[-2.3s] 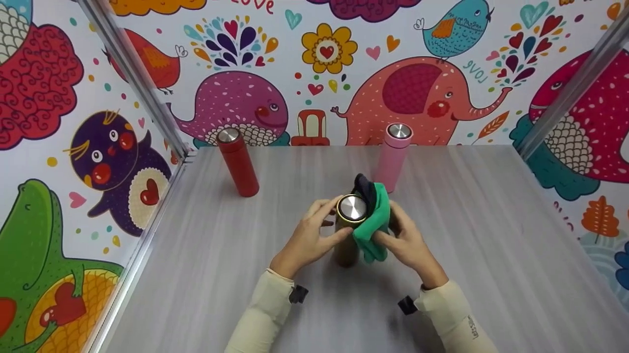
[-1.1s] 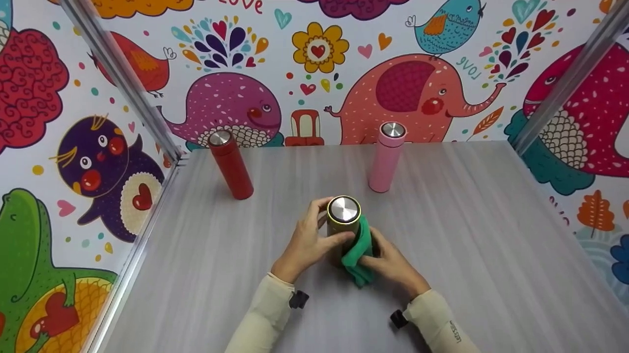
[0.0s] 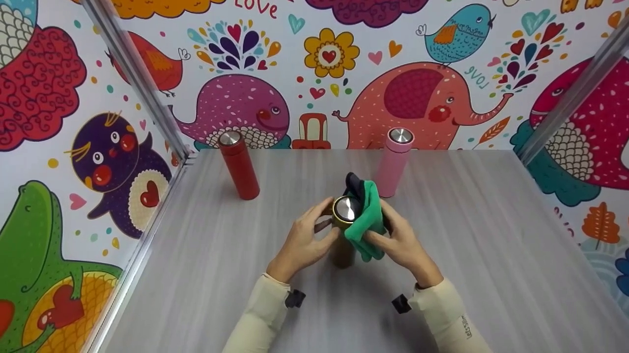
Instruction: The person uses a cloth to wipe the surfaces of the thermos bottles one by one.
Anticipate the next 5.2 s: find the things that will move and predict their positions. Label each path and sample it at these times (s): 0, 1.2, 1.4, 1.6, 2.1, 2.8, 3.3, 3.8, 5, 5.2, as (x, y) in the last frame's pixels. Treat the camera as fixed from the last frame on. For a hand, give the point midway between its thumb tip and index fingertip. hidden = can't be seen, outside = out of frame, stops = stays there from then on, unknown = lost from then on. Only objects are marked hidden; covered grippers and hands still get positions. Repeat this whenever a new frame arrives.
green and black cloth: (367, 220) (365, 240) (368, 228) (369, 211) (364, 229) (361, 250) (369, 218) stops
right hand: (364, 219) (362, 236) (365, 226) (368, 212) (361, 230) (359, 244) (367, 219) stops

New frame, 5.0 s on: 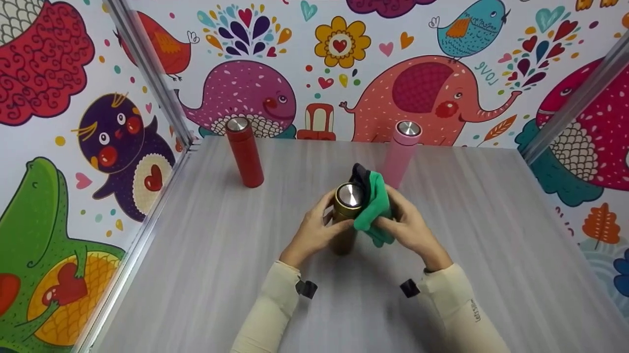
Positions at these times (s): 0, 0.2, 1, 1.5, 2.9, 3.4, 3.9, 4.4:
gold thermos bottle: (345, 223) (344, 223) (344, 232) (344, 223) (343, 231) (345, 226) (345, 222) (334, 212)
green and black cloth: (374, 205) (372, 208) (348, 209) (366, 208) (355, 218) (356, 201) (375, 216) (402, 216)
left hand: (346, 208) (346, 208) (343, 212) (345, 207) (341, 210) (346, 208) (344, 208) (321, 209)
right hand: (372, 206) (373, 209) (350, 219) (369, 217) (356, 227) (356, 202) (377, 220) (408, 217)

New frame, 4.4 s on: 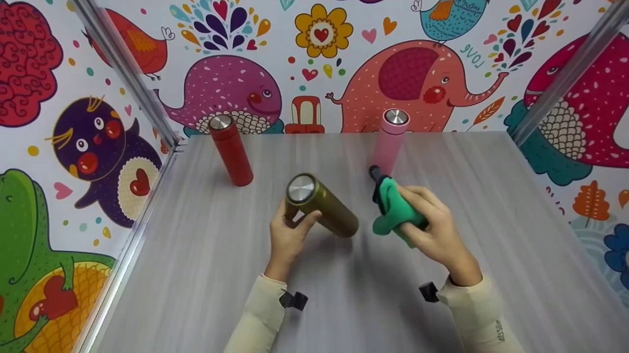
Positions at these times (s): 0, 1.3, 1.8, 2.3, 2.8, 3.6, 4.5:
gold thermos bottle: (323, 207) (298, 198) (305, 201) (295, 202) (299, 195) (297, 196) (295, 200)
green and black cloth: (392, 207) (368, 231) (376, 226) (368, 221) (372, 233) (368, 226) (365, 221)
left hand: (310, 205) (258, 205) (267, 207) (258, 207) (261, 204) (258, 207) (256, 209)
right hand: (398, 207) (371, 234) (379, 225) (372, 223) (376, 233) (372, 227) (368, 222)

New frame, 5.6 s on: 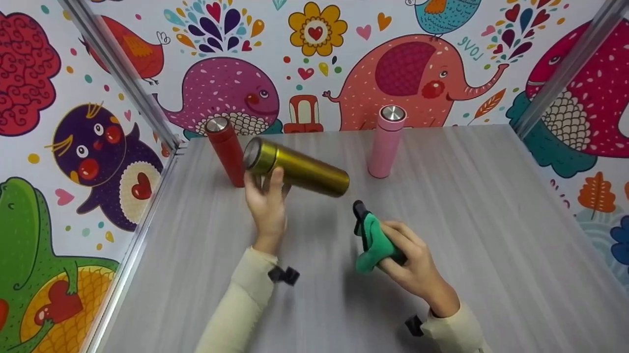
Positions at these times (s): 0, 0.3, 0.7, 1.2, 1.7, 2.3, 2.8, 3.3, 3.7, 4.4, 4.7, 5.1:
gold thermos bottle: (297, 169) (300, 142) (300, 147) (305, 151) stops
pink thermos bottle: (385, 142) (385, 142) (385, 142) (385, 142) (385, 142) (385, 142) (385, 142) (385, 142) (388, 142) (353, 191) (346, 217) (347, 220)
green and black cloth: (374, 242) (382, 241) (387, 239) (383, 243) (388, 246) (386, 242) (389, 240) (402, 242) (414, 245) (408, 241) (400, 241) (394, 225)
left hand: (267, 166) (281, 130) (290, 131) (297, 137) (297, 147) (307, 227) (327, 189) (378, 128) (389, 129) (352, 176) (346, 205) (345, 210)
right hand: (377, 242) (385, 242) (391, 241) (388, 244) (393, 249) (390, 244) (393, 242) (406, 245) (417, 246) (413, 242) (406, 242) (400, 227)

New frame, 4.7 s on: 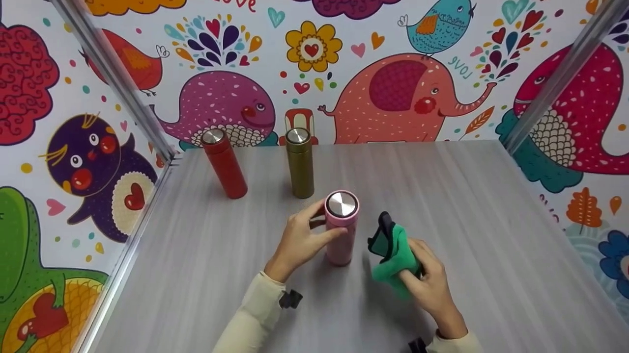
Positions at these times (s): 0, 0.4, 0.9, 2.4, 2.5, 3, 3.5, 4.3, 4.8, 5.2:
green and black cloth: (393, 254) (387, 238) (364, 214) (361, 218) (363, 215) (362, 226) (357, 249) (361, 214) (356, 227) (352, 249)
right hand: (399, 255) (393, 240) (366, 216) (361, 220) (362, 218) (358, 228) (352, 246) (361, 217) (352, 230) (349, 248)

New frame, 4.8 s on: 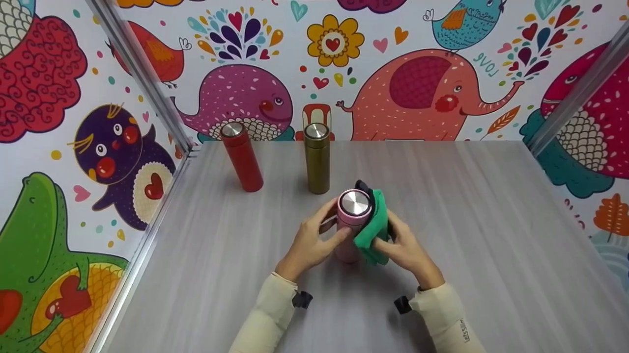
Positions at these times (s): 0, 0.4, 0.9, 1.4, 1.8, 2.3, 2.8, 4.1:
green and black cloth: (374, 225) (368, 247) (373, 231) (379, 208) (375, 223) (368, 248) (370, 233) (364, 249)
right hand: (369, 228) (365, 246) (370, 229) (376, 212) (371, 227) (364, 245) (367, 231) (361, 245)

